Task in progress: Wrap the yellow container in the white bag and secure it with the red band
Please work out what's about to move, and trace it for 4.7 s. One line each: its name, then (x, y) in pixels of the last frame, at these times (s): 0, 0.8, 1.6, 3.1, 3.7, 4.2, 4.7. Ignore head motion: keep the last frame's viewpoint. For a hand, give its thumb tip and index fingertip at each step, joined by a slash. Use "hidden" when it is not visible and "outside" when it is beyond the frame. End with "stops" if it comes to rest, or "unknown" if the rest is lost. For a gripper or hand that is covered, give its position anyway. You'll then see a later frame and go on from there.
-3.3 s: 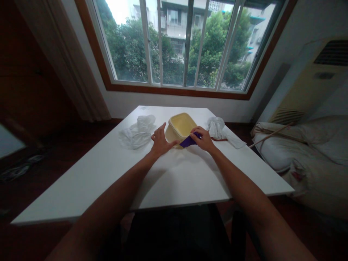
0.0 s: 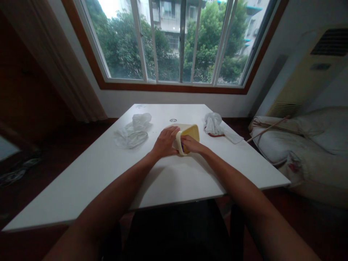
purple cloth: (183, 145) (183, 144) (183, 134) hidden (187, 136) stops
left hand: (181, 149)/(180, 129) (180, 148)/(179, 128) (179, 146)/(178, 126) (180, 145)/(177, 125) (182, 149)/(181, 128) (181, 147)/(180, 127) (178, 145)/(174, 123)
right hand: (179, 142)/(178, 146) (179, 136)/(182, 143) (183, 129)/(174, 132) (179, 142)/(184, 146) (182, 136)/(183, 142) (181, 140)/(184, 144) (185, 138)/(185, 139)

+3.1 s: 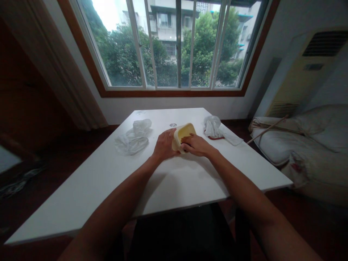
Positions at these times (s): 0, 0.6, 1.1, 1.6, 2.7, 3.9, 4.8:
yellow plastic container: (182, 138) (183, 141) (183, 140) (181, 138) (178, 133) (182, 127) (182, 127)
purple cloth: hidden (187, 140) (186, 140) (187, 138) (203, 136) stops
white plastic bag: (134, 138) (134, 138) (134, 138) (134, 138) (134, 138) (134, 138) (151, 148)
left hand: (180, 149)/(177, 130) (183, 153)/(181, 133) (181, 151)/(180, 132) (178, 149)/(174, 128) (179, 148)/(163, 125) (177, 148)/(175, 135) (164, 141)/(165, 141)
right hand: (179, 147)/(184, 150) (182, 141)/(183, 146) (182, 144)/(185, 148) (185, 142)/(185, 143) (186, 147)/(187, 132) (187, 139)/(192, 135) (177, 151)/(177, 141)

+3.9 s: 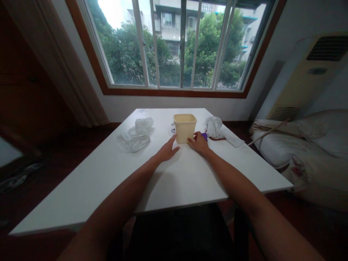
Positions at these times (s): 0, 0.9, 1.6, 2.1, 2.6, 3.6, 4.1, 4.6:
white plastic bag: (136, 136) (154, 147) (178, 146) (181, 142) (183, 149) (207, 144) (210, 142) (208, 137)
left hand: (179, 148)/(177, 135) (166, 140)/(167, 140) (150, 134)/(154, 130) (150, 135)/(152, 136) (178, 138)/(179, 135) (183, 130)/(168, 119) unknown
right hand: (189, 139)/(194, 135) (179, 150)/(179, 141) (200, 137)/(198, 134) (209, 131)/(212, 128) (180, 149)/(180, 136) (200, 140)/(198, 135) (195, 149)/(191, 148) (203, 130)/(201, 129)

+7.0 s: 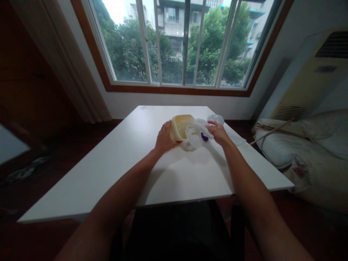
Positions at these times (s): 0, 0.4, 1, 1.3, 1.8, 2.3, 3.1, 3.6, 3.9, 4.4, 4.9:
yellow plastic container: (181, 129) (184, 135) (185, 138) (186, 141) (187, 139) (183, 135) (183, 135) (183, 135) (183, 135) (183, 134) (183, 132)
white plastic bag: (196, 133) (200, 137) (198, 139) (196, 142) (195, 138) (182, 128) (182, 126) (183, 130) (183, 134) stops
left hand: (183, 141)/(171, 121) (183, 144)/(180, 124) (184, 145)/(185, 127) (186, 146)/(188, 128) (188, 145)/(183, 124) (181, 137)/(170, 121) (169, 125)/(169, 124) (161, 125)/(161, 132) (174, 144)/(167, 145) (177, 132)/(166, 116) (184, 147)/(173, 125)
right hand: (205, 126)/(207, 123) (209, 122)/(207, 120) (202, 131)/(200, 120) (194, 133)/(191, 126) (195, 129)/(198, 114) (194, 130)/(196, 118) (192, 131)/(190, 128) (200, 125)/(201, 126) (191, 138)/(199, 118) (192, 138)/(199, 119) (187, 147)/(186, 135)

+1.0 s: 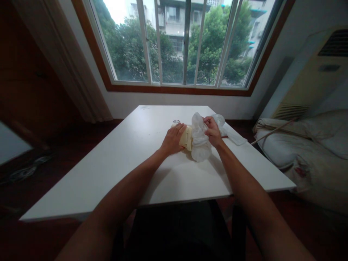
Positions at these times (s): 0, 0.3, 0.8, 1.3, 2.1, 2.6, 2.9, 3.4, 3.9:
white plastic bag: (200, 138) (197, 142) (196, 138) (184, 128) (183, 126) (184, 130) (184, 134) stops
left hand: (185, 145)/(187, 127) (187, 146)/(190, 128) (189, 145)/(185, 124) (183, 137)/(171, 121) (170, 125)/(171, 124) (162, 125)/(162, 132) (176, 143)/(169, 145) (178, 132)/(167, 115) (186, 147)/(174, 125)
right hand: (204, 130)/(202, 120) (196, 133)/(193, 126) (197, 128)/(199, 114) (195, 130)/(198, 118) (194, 131)/(192, 127) (202, 125)/(202, 126) (192, 138)/(200, 118) (193, 138)/(200, 118) (188, 147)/(187, 135)

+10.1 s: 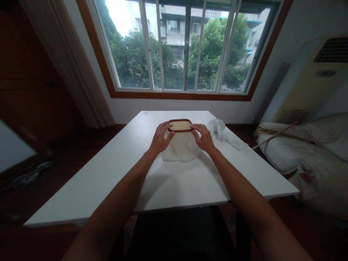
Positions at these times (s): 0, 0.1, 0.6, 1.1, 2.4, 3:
left hand: (174, 132)/(173, 125) (173, 132)/(173, 126) (173, 129)/(175, 129) (166, 125)/(170, 122) (172, 128)/(172, 123) (173, 129)/(173, 125)

